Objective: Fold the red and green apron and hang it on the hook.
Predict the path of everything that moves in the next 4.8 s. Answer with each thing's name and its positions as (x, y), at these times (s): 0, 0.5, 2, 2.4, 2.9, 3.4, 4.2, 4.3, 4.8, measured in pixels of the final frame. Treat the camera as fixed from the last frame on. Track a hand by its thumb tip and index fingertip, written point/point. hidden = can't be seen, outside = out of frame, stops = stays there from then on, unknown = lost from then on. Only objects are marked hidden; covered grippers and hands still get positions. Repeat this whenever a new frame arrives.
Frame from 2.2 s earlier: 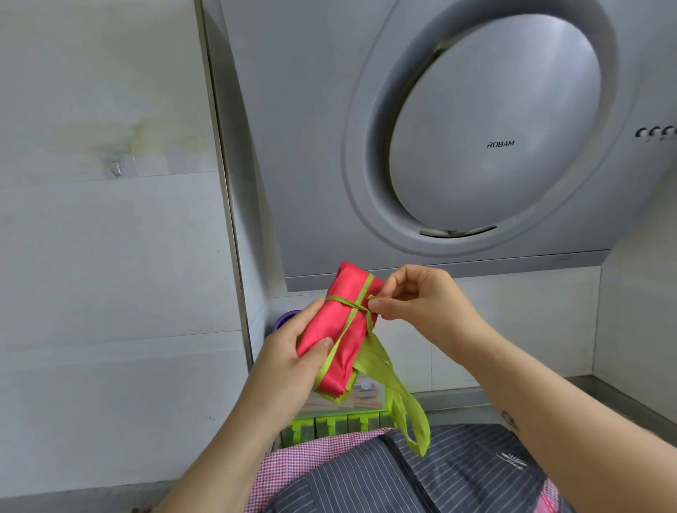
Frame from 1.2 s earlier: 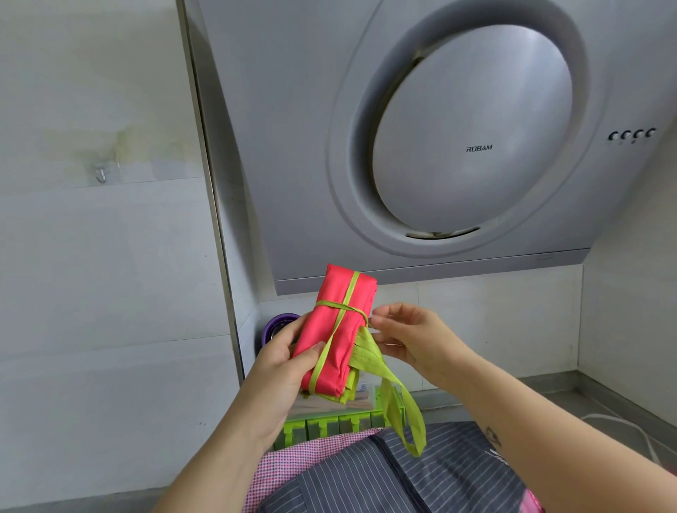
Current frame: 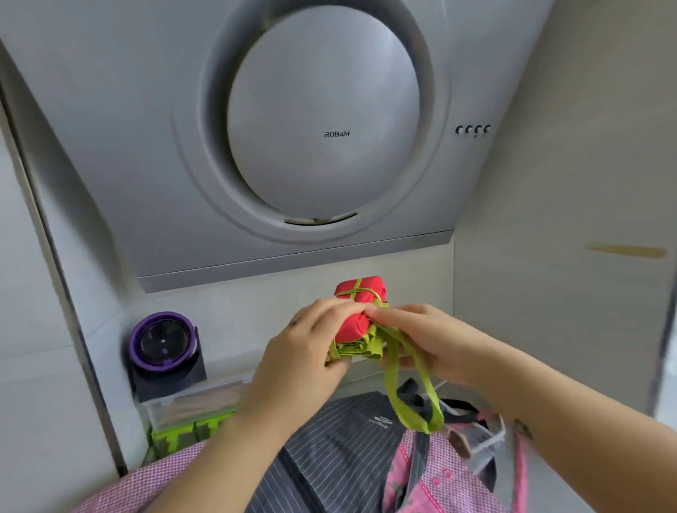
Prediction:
red and green apron: (359, 315) (493, 306) (626, 328) outside outside outside outside outside outside
left hand: (352, 367)/(366, 303) (477, 303)/(470, 288) (613, 333)/(613, 322) (615, 221)/(660, 267) outside outside outside outside outside
right hand: (359, 313)/(358, 332) (582, 262)/(605, 287) (674, 322)/(641, 232) outside/(664, 219) outside outside outside outside outside

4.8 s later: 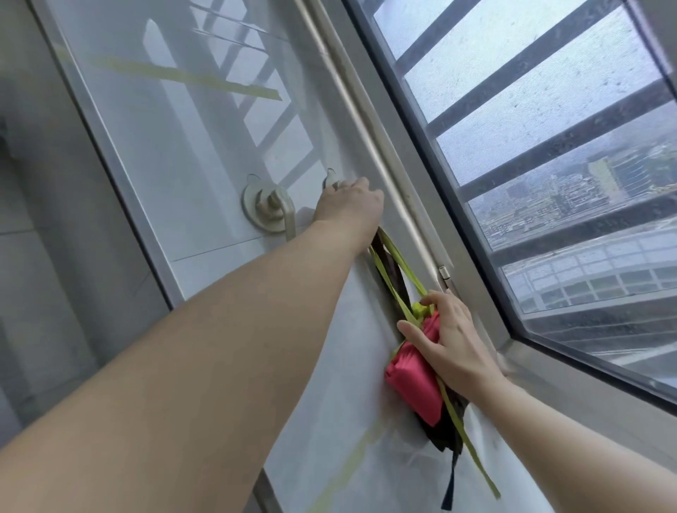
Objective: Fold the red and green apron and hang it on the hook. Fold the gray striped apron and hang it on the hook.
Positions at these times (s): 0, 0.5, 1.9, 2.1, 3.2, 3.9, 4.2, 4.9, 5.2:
left hand: (354, 210)/(374, 194) (358, 236)/(393, 212) unknown
right hand: (399, 322)/(415, 305) (404, 337)/(416, 297) unknown

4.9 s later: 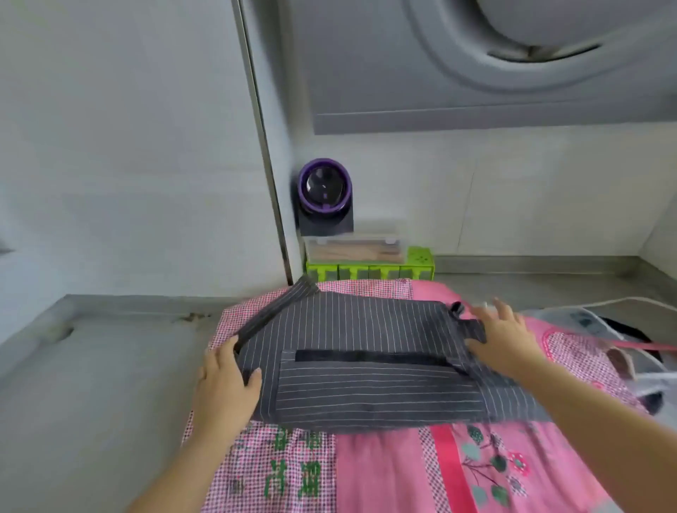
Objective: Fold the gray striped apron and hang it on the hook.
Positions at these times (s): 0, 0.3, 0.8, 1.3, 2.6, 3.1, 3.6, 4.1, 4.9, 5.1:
gray striped apron: (370, 362) (369, 380) (369, 387) (388, 289) (406, 225) (386, 218) (371, 181) (398, 225) (419, 384) (421, 423)
left hand: (258, 367)/(236, 340) (305, 387)/(308, 356) (309, 382)/(305, 375) (298, 200)/(282, 202) (229, 98)/(215, 109) (191, 143)/(184, 132) (107, 47)/(120, 10) (214, 110)/(219, 145) (212, 438)/(215, 396) (227, 484)/(224, 491)
right hand: (466, 339)/(470, 307) (438, 397)/(429, 361) (438, 396)/(439, 382) (495, 206)/(507, 205) (616, 95)/(650, 90) (644, 121)/(629, 123) outside (581, 104)/(566, 113) (662, 435)/(636, 404) (643, 486)/(639, 494)

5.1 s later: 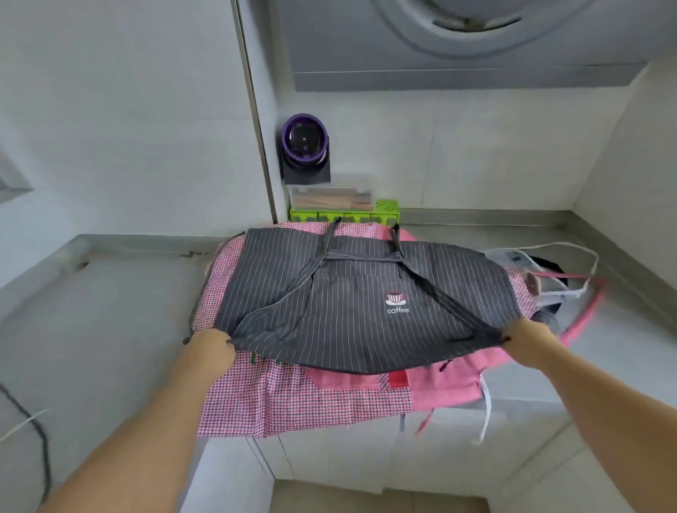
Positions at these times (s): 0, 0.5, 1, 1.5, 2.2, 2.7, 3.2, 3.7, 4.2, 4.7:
gray striped apron: (365, 301) (382, 321) (378, 321) (376, 320) (370, 322) (345, 329) (350, 336) (354, 329) (349, 325) (347, 328)
left hand: (225, 341)/(223, 349) (237, 280)/(235, 285) (266, 279)/(261, 277) (289, 273)/(283, 267) (331, 272)/(319, 278) (281, 291)/(283, 277) (331, 312)/(325, 317) (331, 318)/(324, 316) (290, 376)/(311, 348) (265, 337)/(264, 348)
right hand: (510, 338)/(510, 346) (508, 299)/(517, 301) (485, 298)/(490, 299) (445, 283)/(448, 272) (421, 289)/(424, 287) (399, 291)/(400, 280) (456, 301)/(457, 292) (434, 290)/(433, 275) (397, 375)/(373, 334) (416, 344)/(413, 350)

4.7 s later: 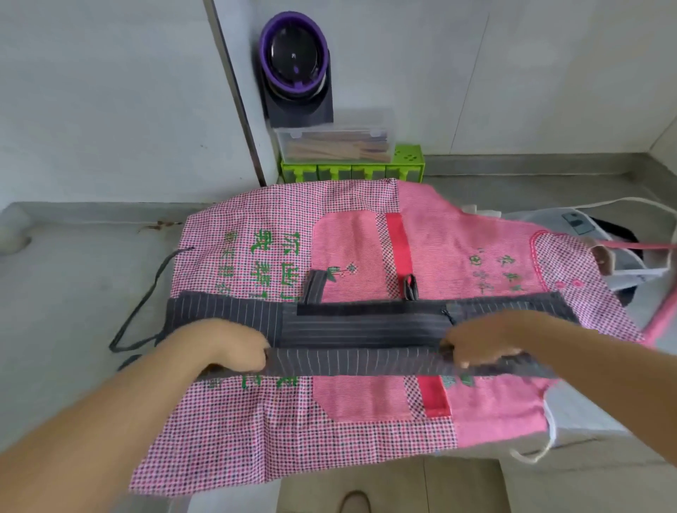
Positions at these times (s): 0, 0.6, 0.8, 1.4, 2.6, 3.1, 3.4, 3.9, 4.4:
gray striped apron: (365, 338) (368, 336) (370, 336) (376, 336) (380, 346) (380, 342) (385, 342) (397, 345) (390, 345)
left hand: (256, 358)/(257, 368) (246, 334)/(260, 318) (250, 332)/(265, 315) (341, 363)/(339, 332) (267, 337)/(263, 340) (269, 321)/(243, 344) (275, 339)/(284, 321) (383, 337)/(381, 330) (381, 335)/(379, 329)
right hand: (458, 359)/(452, 362) (448, 311)/(450, 316) (452, 321)/(453, 321) (454, 309)/(454, 308) (439, 335)/(431, 330) (430, 324)/(434, 329) (424, 322)/(432, 328) (445, 328)/(453, 328) (478, 315)/(503, 329)

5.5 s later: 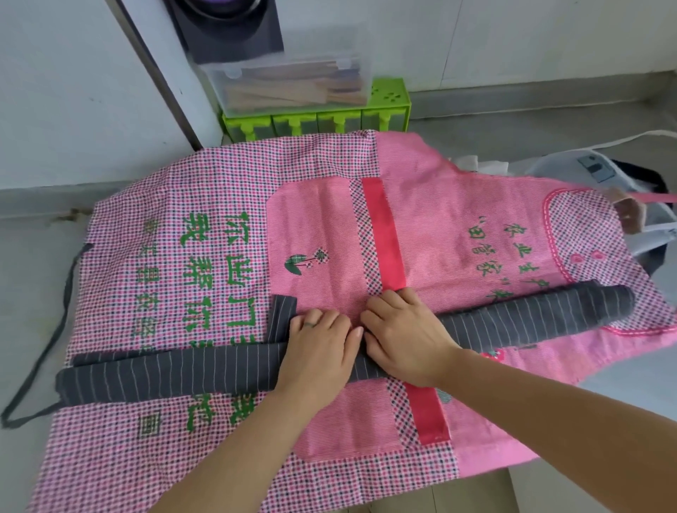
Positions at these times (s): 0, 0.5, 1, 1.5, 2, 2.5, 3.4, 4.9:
gray striped apron: (360, 358) (343, 233) hidden hidden hidden outside hidden hidden
left hand: (358, 324)/(347, 344) (318, 137)/(324, 179) unknown
right hand: (363, 330)/(374, 333) (345, 148)/(373, 212) unknown

